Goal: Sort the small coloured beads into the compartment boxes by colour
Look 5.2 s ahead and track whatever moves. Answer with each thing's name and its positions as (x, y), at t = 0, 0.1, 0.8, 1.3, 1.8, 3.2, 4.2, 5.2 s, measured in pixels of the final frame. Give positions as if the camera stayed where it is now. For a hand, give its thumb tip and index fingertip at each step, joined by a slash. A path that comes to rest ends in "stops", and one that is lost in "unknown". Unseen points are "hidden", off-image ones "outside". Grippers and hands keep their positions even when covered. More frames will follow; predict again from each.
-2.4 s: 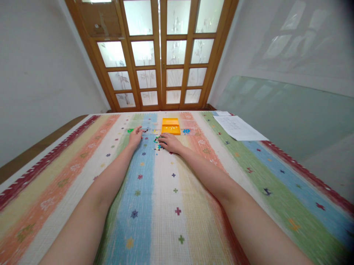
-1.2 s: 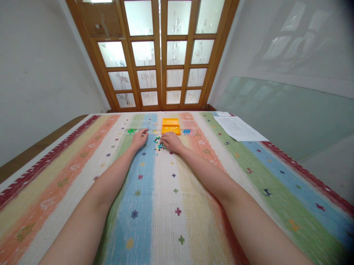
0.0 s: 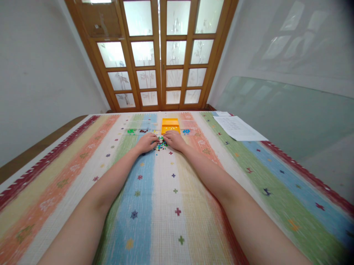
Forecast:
left hand: (158, 143)/(161, 144) (158, 143)/(160, 144) (156, 141)/(159, 138) (153, 140)/(154, 140) (149, 137)/(150, 137) (151, 138)/(154, 138) (161, 145)/(166, 143) (135, 132)/(134, 125)
right hand: (164, 138)/(162, 140) (162, 140)/(160, 142) (161, 140)/(161, 142) (171, 133)/(169, 134) (168, 135)/(167, 136) (162, 143)/(158, 143) (165, 137)/(162, 138) (164, 137)/(162, 139)

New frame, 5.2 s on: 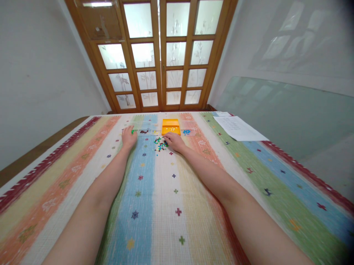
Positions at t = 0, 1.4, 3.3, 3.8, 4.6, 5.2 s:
left hand: (135, 132)/(134, 126) (154, 141)/(158, 140) (146, 134)/(149, 130) (154, 141)/(157, 142) (153, 141)/(156, 141) (145, 133)/(148, 129)

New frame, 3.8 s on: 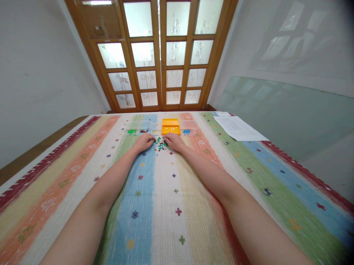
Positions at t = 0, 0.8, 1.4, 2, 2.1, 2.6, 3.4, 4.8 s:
left hand: (154, 141)/(157, 142) (153, 141)/(156, 140) (145, 133)/(148, 128) (153, 141)/(157, 142) (154, 142)/(158, 143) (152, 141)/(156, 142) (152, 142)/(156, 142) (148, 137)/(151, 133)

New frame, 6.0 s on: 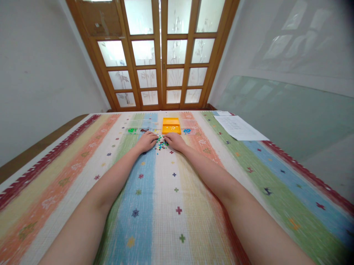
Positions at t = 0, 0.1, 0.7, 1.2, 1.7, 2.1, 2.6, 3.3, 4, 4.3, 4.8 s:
left hand: (157, 141)/(160, 140) (156, 141)/(161, 140) (147, 132)/(151, 129) (153, 138)/(156, 138) (155, 139)/(159, 138) (156, 141)/(161, 139) (160, 144)/(164, 141) (155, 140)/(158, 139) (155, 139)/(158, 139) (155, 139)/(158, 139) (153, 137)/(155, 138)
right hand: (164, 138)/(164, 140) (164, 138)/(164, 140) (164, 138)/(164, 140) (164, 138)/(164, 140) (164, 138)/(164, 140) (164, 138)/(164, 140) (165, 138)/(164, 140) (163, 142)/(159, 141) (163, 142)/(161, 142) (163, 139)/(162, 139) (167, 135)/(165, 133)

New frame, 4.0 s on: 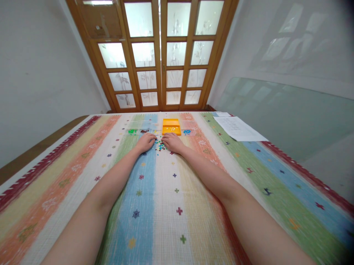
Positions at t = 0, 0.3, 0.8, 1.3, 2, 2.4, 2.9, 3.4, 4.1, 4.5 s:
left hand: (155, 140)/(158, 140) (155, 140)/(158, 140) (153, 138)/(155, 139) (150, 137)/(153, 138) (153, 139)/(156, 139) (162, 146)/(163, 139) (164, 150)/(167, 140) (158, 143)/(161, 139) (151, 140)/(153, 141) (153, 140)/(153, 140)
right hand: (163, 143)/(161, 143) (164, 140)/(162, 140) (167, 136)/(165, 134) (154, 155)/(152, 154) (161, 140)/(158, 139) (175, 126)/(173, 126) (171, 130)/(170, 135) (170, 137)/(168, 138) (172, 140)/(169, 142) (173, 140)/(170, 141)

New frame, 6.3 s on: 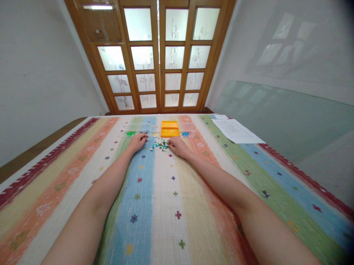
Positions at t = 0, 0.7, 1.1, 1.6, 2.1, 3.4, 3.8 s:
left hand: (145, 139)/(149, 138) (158, 145)/(161, 143) (160, 147)/(162, 142) (159, 146)/(161, 142) (159, 147)/(161, 142) (162, 147)/(165, 144) (163, 148)/(166, 146)
right hand: (169, 146)/(168, 146) (185, 134)/(183, 134) (179, 137)/(177, 137) (168, 146)/(165, 146) (169, 143)/(167, 145) stops

